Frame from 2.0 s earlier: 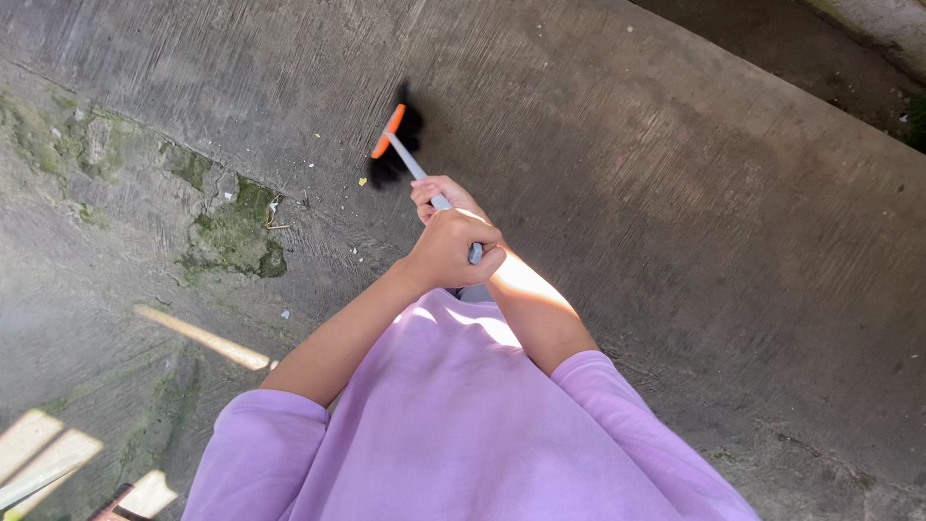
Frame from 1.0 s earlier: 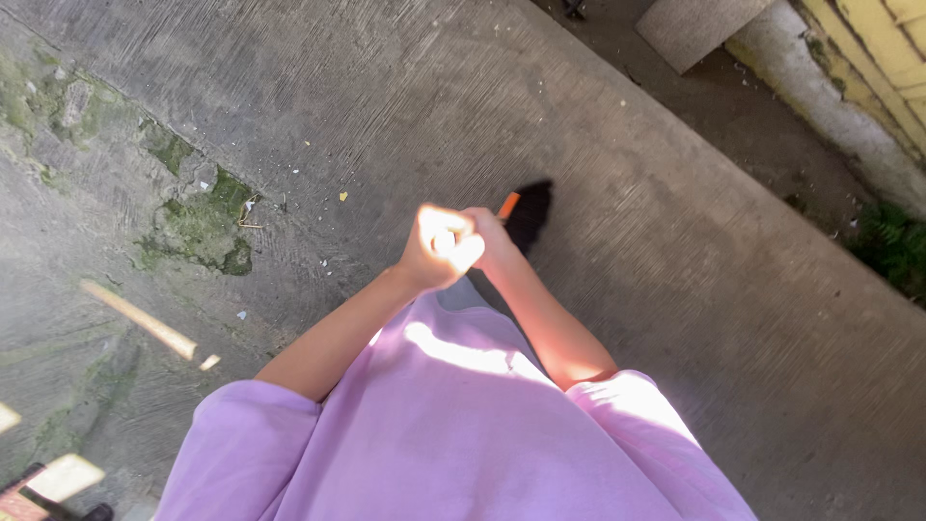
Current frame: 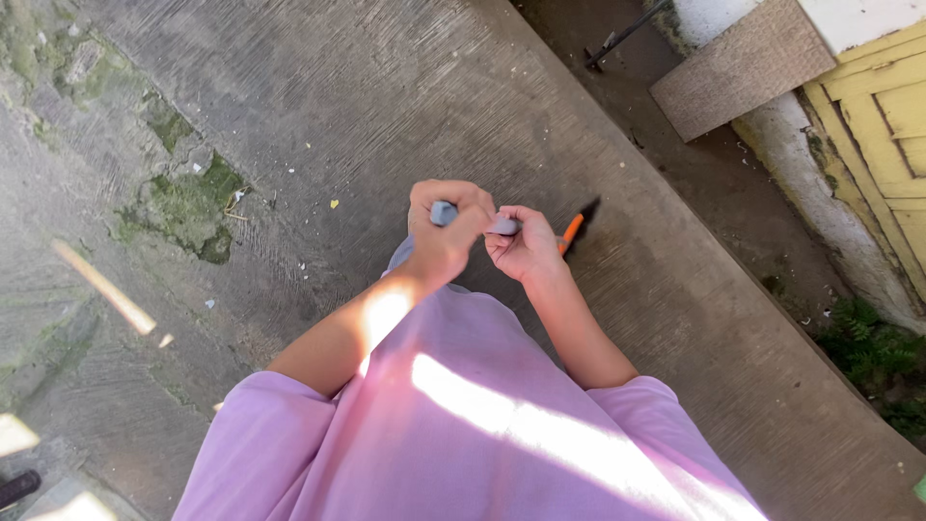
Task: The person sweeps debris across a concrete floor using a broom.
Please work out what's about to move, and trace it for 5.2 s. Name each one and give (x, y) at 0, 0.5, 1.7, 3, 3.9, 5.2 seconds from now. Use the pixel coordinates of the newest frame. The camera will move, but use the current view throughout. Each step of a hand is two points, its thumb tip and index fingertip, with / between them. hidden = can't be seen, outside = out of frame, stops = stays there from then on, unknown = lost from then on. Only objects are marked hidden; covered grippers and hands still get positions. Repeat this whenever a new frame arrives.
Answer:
broom with gray handle and orange head: (508, 226) (446, 97) outside (468, 187) (330, 89) (223, 159)
left hand: (485, 215)/(469, 233) (510, 148)/(505, 154) outside outside/(497, 3) outside (279, 64)/(274, 86)
right hand: (503, 207)/(511, 214) (443, 126)/(460, 133) (446, 17)/(462, 14) (463, 173)/(470, 177) (356, 110)/(363, 87) (273, 153)/(276, 131)

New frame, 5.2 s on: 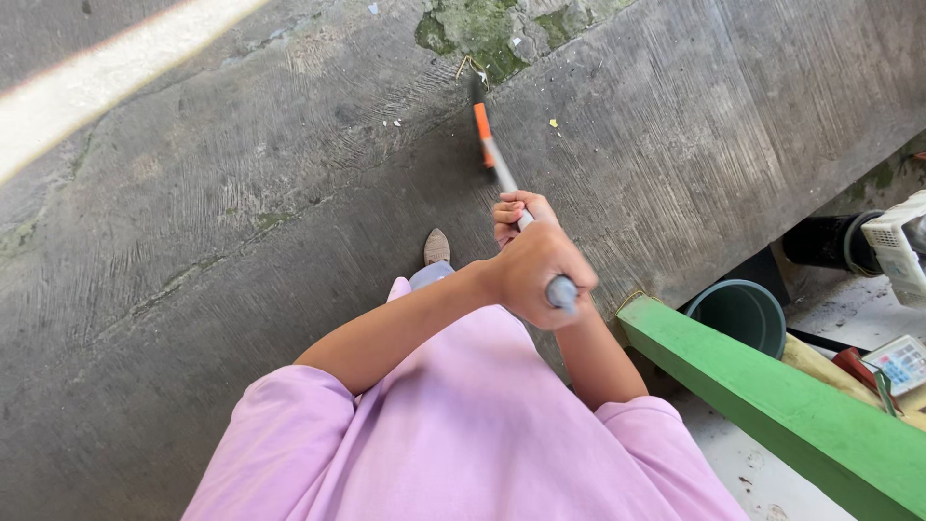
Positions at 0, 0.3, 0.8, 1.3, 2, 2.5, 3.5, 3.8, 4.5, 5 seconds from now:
broom with gray handle and orange head: (503, 174) (382, 200) (436, 113) outside outside outside outside outside outside outside
left hand: (572, 305)/(555, 292) (607, 274)/(584, 277) (528, 185)/(509, 177) (568, 54)/(543, 57) (489, 17)/(460, 10) outside outside outside outside outside
right hand: (503, 194)/(523, 206) (425, 202)/(447, 213) (451, 145)/(463, 148) (490, 37)/(515, 47) (386, 19)/(407, 27) outside outside outside outside outside

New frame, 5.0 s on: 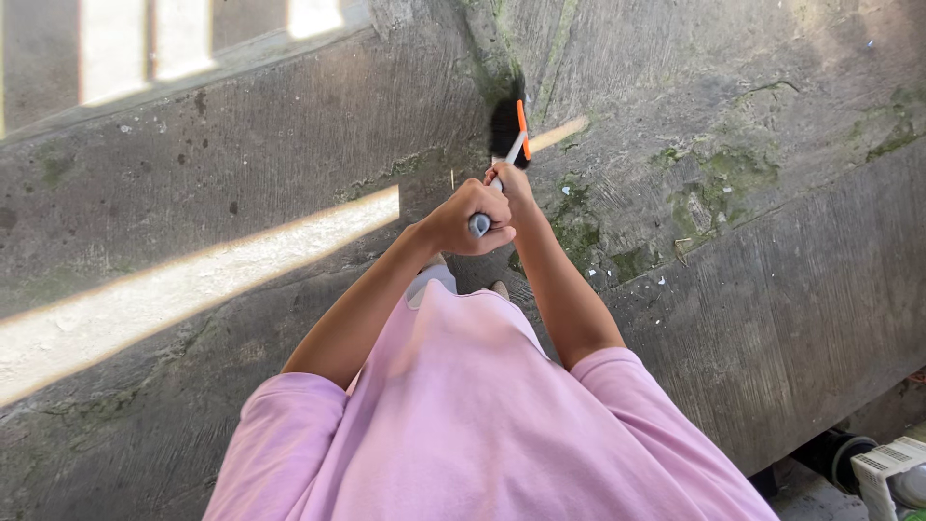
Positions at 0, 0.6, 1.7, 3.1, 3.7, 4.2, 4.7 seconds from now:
broom with gray handle and orange head: (514, 151) (376, 143) outside outside outside outside outside
left hand: (505, 233)/(479, 229) (567, 196)/(532, 200) outside outside outside outside outside
right hand: (490, 167)/(488, 173) (399, 159)/(419, 161) outside/(546, 6) outside outside outside outside

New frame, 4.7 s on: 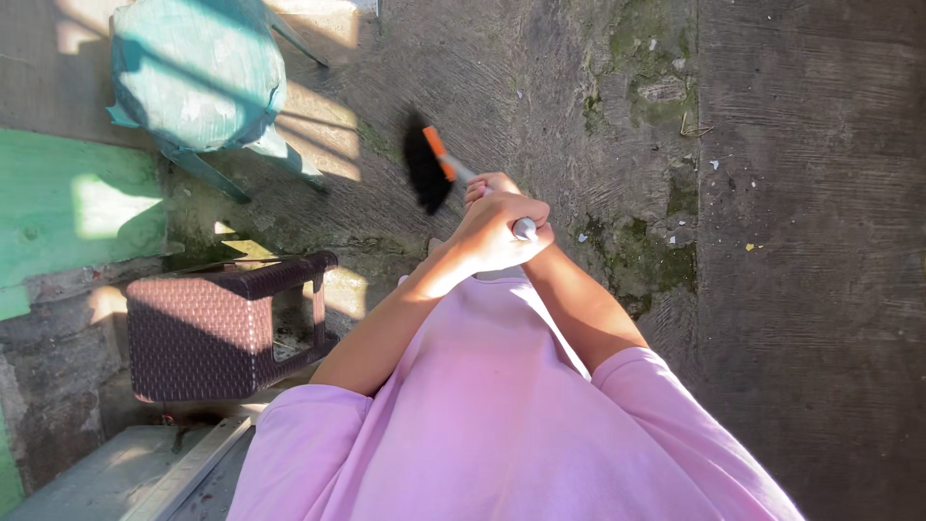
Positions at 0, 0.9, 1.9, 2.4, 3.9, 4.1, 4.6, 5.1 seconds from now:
broom with gray handle and orange head: (460, 171) (479, 117) (677, 34) (671, 156) (792, 246) (807, 251) outside (893, 262)
left hand: (543, 227)/(522, 229) (648, 150)/(621, 161) outside (749, 51)/(720, 64) (911, 179)/(880, 167) (900, 193)/(885, 179) outside outside
right hand: (480, 179)/(486, 184) (486, 129)/(502, 136) (619, 46)/(617, 59) (646, 183)/(646, 179) (741, 256)/(740, 254) (739, 226)/(737, 232) (885, 135)/(870, 144) (804, 244)/(806, 246)

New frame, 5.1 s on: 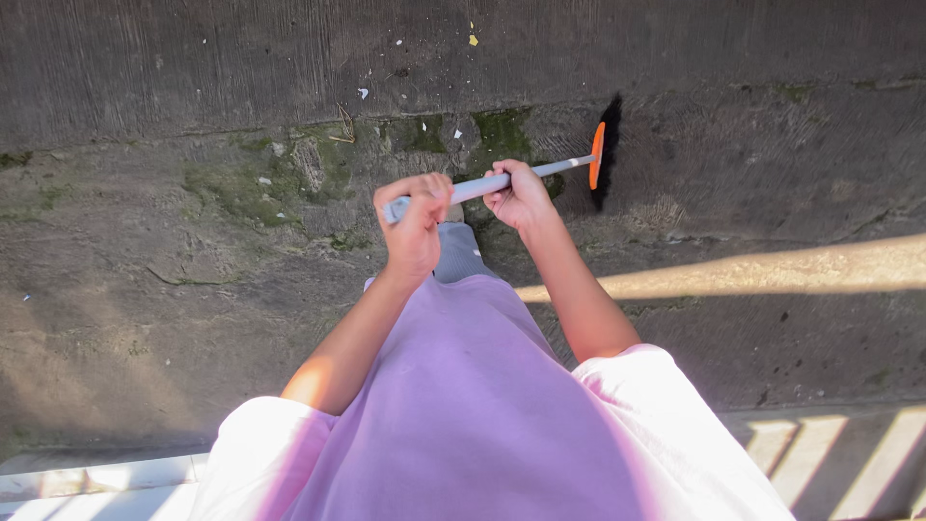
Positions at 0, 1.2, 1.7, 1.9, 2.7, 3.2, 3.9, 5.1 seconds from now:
broom with gray handle and orange head: (532, 172) (569, 32) outside outside outside outside outside outside
left hand: (437, 198)/(422, 222) outside/(497, 14) outside outside outside outside outside outside
right hand: (496, 166)/(500, 173) (549, 43)/(554, 49) (443, 4)/(456, 11) outside outside outside outside outside

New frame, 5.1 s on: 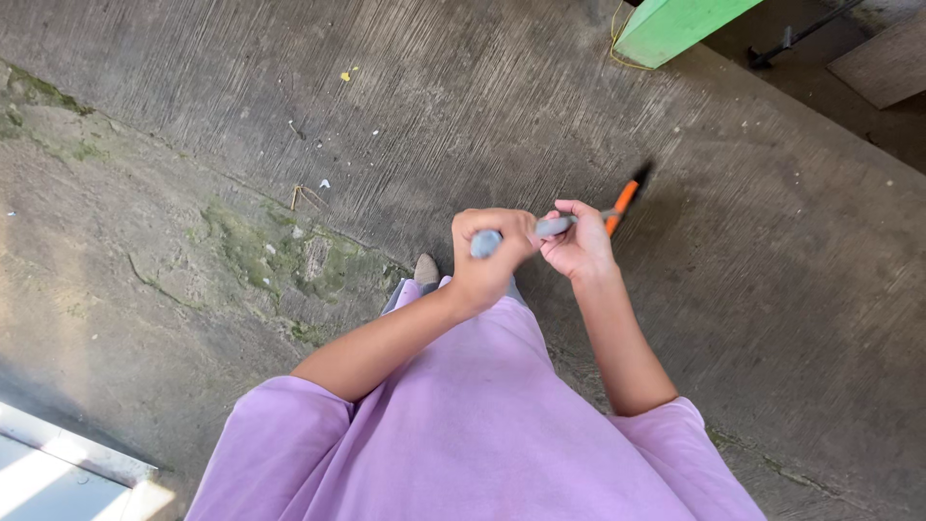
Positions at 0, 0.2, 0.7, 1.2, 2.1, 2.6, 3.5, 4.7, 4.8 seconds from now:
broom with gray handle and orange head: (557, 224) (587, 204) (540, 100) (675, 91) outside outside outside outside outside
left hand: (538, 243)/(519, 260) (559, 198)/(547, 217) (672, 151)/(656, 164) (729, 88)/(697, 113) (682, 26)/(671, 38) outside outside outside outside
right hand: (561, 202)/(565, 211) (581, 188)/(582, 197) (526, 122)/(531, 129) (630, 96)/(635, 107) (525, 40)/(540, 49) outside outside outside outside

